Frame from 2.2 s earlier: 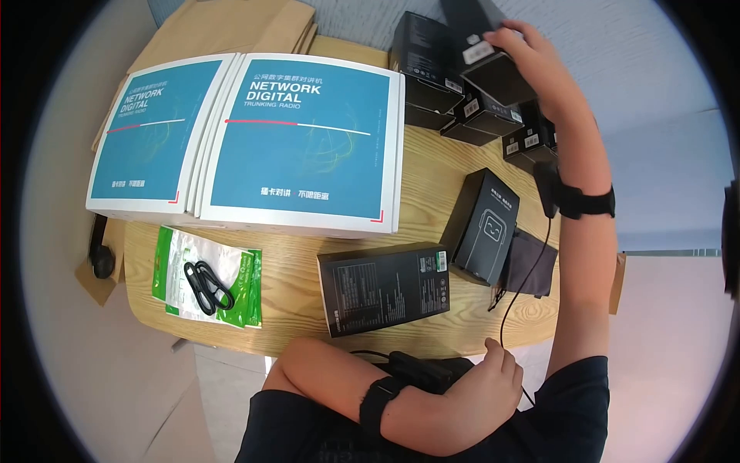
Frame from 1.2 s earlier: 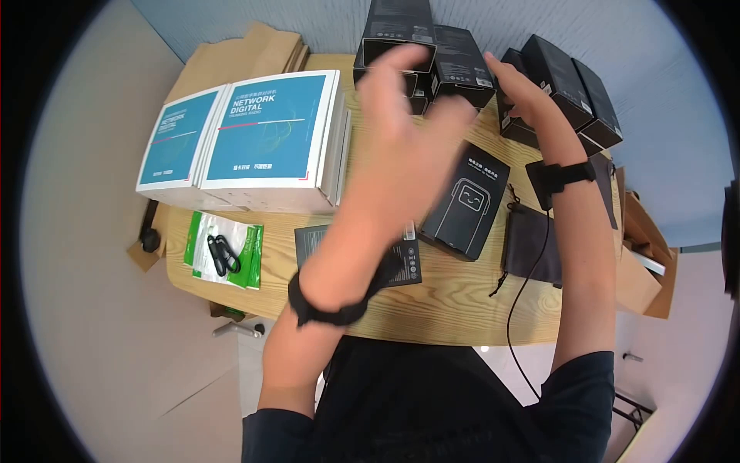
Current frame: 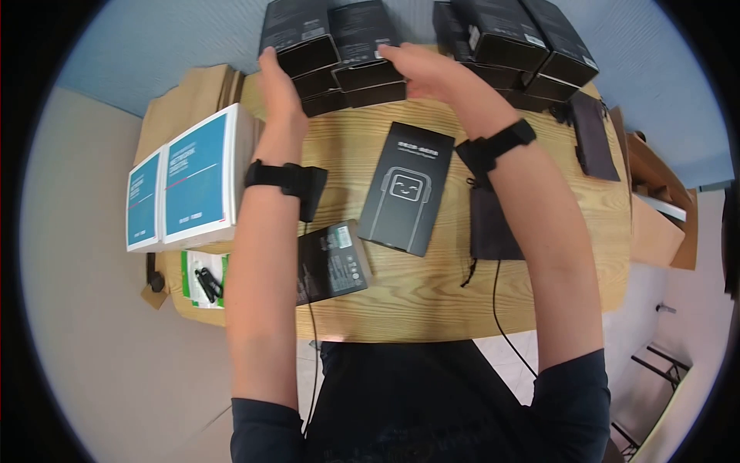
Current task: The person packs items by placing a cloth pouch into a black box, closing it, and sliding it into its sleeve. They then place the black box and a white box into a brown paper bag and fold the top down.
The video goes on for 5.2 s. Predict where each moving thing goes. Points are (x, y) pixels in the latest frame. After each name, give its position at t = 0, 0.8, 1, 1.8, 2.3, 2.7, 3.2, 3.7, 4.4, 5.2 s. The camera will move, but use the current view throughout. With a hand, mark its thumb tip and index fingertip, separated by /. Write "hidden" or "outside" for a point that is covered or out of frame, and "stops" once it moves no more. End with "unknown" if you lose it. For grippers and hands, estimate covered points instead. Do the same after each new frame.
black box in printed sleeve: (298, 32) (270, 88) stops
dark printed box sleeve: (327, 263) (327, 263) (314, 257) (296, 282) stops
dark gray drawstring pouch: (495, 225) (495, 225) (495, 225) (495, 225) (495, 225) (495, 225) (495, 225) (512, 217) (399, 303) (377, 312)
coiled black cable: hidden hidden hidden hidden (563, 111) (563, 121) (380, 342) (373, 347) (383, 344) hidden
left hand: (265, 47)/(284, 49) (361, 310)/(344, 242) (318, 307)/(295, 261) (353, 359)/(357, 340) (343, 353)/(344, 340) (353, 352)/(356, 339) (392, 364)/(393, 321) (381, 361)/(374, 336) (398, 370)/(387, 334) (341, 347)/(342, 315)
right hand: (372, 46)/(381, 61) (521, 299)/(520, 258) (502, 305)/(515, 275) (472, 275)/(474, 245) (556, 114)/(567, 111) (555, 122)/(562, 120) (394, 372)/(392, 362) (476, 239)/(491, 235) (378, 384)/(383, 354) (391, 335)/(400, 320)

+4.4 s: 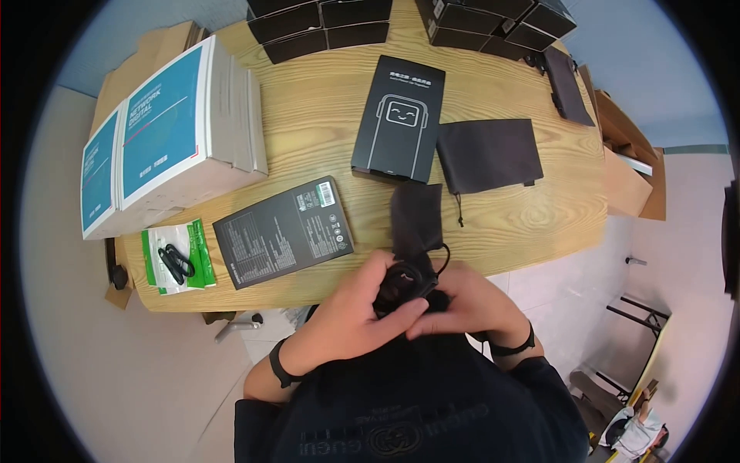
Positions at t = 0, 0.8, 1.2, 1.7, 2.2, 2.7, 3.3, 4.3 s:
dark gray drawstring pouch: (417, 229) (400, 238) (388, 233) (407, 231) (409, 253) (490, 294) (450, 288) (467, 312)
left hand: (426, 311)/(403, 272) (355, 293)/(358, 247) (377, 327)/(399, 295) (372, 297)/(392, 284) (368, 305)/(397, 279) (415, 309)/(418, 286) (414, 341)/(426, 286) (414, 328)/(426, 304)
right hand: (404, 335)/(402, 298) (409, 272)/(419, 250) (392, 276)/(395, 262) (401, 274)/(401, 259) (419, 317)/(416, 282) (542, 284)/(544, 270) (484, 276)/(498, 264) (499, 303)/(523, 293)

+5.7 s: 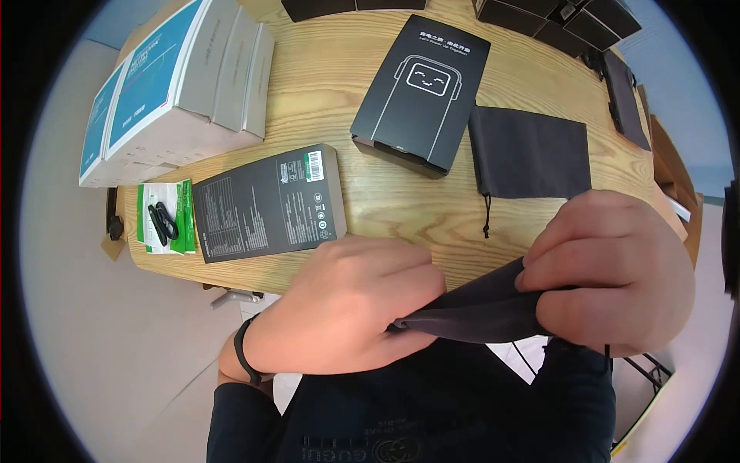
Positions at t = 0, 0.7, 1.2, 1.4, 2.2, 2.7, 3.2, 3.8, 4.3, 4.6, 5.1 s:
dark gray drawstring pouch: (481, 310) (439, 289) (445, 284) (437, 288) (440, 282) (428, 268) (432, 250) (409, 260) (406, 238) (464, 269) (442, 283)
left hand: (431, 327)/(420, 306) (412, 317)/(400, 288) (378, 304)/(379, 267) (355, 304)/(372, 274) (388, 312)/(379, 268) (370, 326)/(369, 284) (360, 295)/(367, 265) (378, 332)/(350, 266) (370, 324)/(350, 252) (388, 340)/(396, 296) (416, 350)/(403, 329)
right hand: (550, 322)/(553, 307) (484, 302)/(466, 249) (524, 296)/(509, 271) (517, 314)/(498, 279) (530, 276)/(514, 231) (559, 301)/(561, 195) (566, 199)/(585, 98) (551, 183)/(550, 115) (579, 164)/(577, 93) (589, 202)/(563, 96) (491, 283)/(433, 189)

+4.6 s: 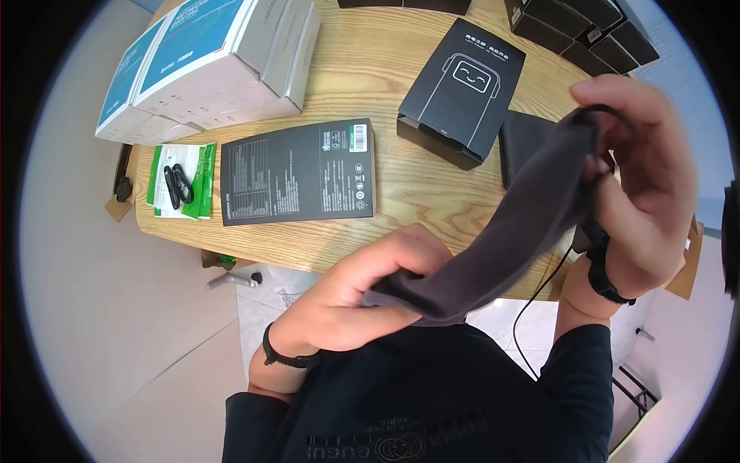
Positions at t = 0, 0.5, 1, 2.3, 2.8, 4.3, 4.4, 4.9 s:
dark gray drawstring pouch: (515, 231) (493, 245) (462, 268) (425, 270) (398, 272) (432, 213) (438, 216) (431, 226)
left hand: (426, 309)/(441, 260) (458, 316)/(444, 296) (449, 290)/(429, 195) (424, 309)/(429, 262) (429, 317)/(430, 251) (394, 281)/(383, 209) (394, 285)/(406, 221) (392, 289)/(409, 274)
right hand: (614, 186)/(600, 97) (533, 251)/(502, 151) (498, 316)/(482, 256) (484, 275)/(470, 251) (470, 273)/(435, 253) (457, 284)/(458, 245) (445, 289)/(446, 246) (441, 304)/(437, 278)

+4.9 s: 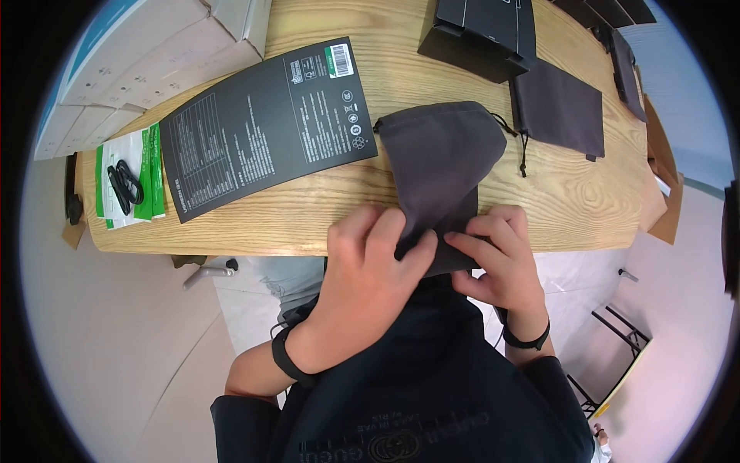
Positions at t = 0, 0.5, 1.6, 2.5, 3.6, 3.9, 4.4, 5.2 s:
dark gray drawstring pouch: (439, 179) (433, 171) (423, 162) (424, 158) (433, 171) (435, 176) (431, 166) (450, 198)
left hand: (403, 260)/(424, 241) (426, 264)/(440, 244) (416, 267)/(418, 235) (408, 240)/(423, 206) (398, 243)/(416, 212) (405, 212)/(415, 186) (392, 199)/(410, 171) (415, 209)/(432, 172)
right hand: (458, 268)/(454, 240) (470, 273)/(468, 247) (457, 272)/(455, 232) (457, 245)/(468, 215) (473, 247)/(474, 216) (474, 226)/(486, 208) (465, 218)/(470, 181) (477, 202)/(489, 184)

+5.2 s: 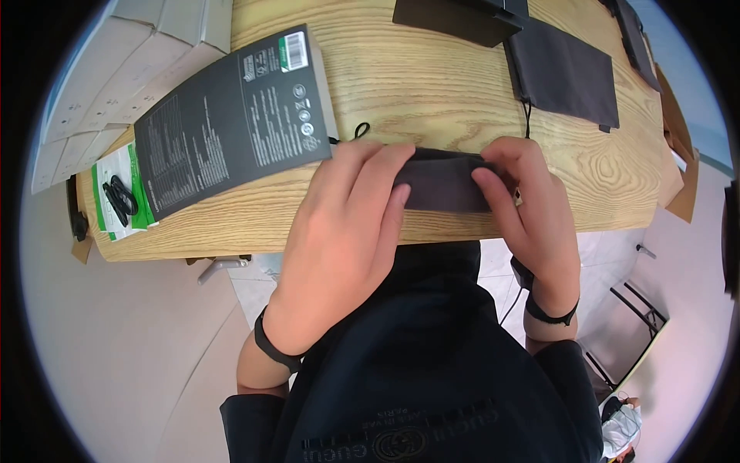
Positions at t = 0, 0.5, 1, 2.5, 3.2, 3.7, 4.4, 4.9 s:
black box with robot face: (462, 16) (462, 16) (462, 16) outside outside outside outside outside
dark gray drawstring pouch: (439, 181) (421, 175) (434, 174) (400, 248) (377, 88) outside (511, 6) outside
left hand: (398, 196)/(413, 153) (391, 181)/(410, 136) (426, 236)/(421, 142) (346, 286)/(363, 239) (339, 167)/(308, 103) unknown
right hand: (472, 183)/(485, 161) (436, 222)/(423, 154) (446, 255)/(444, 166) (515, 18)/outside outside outside outside outside

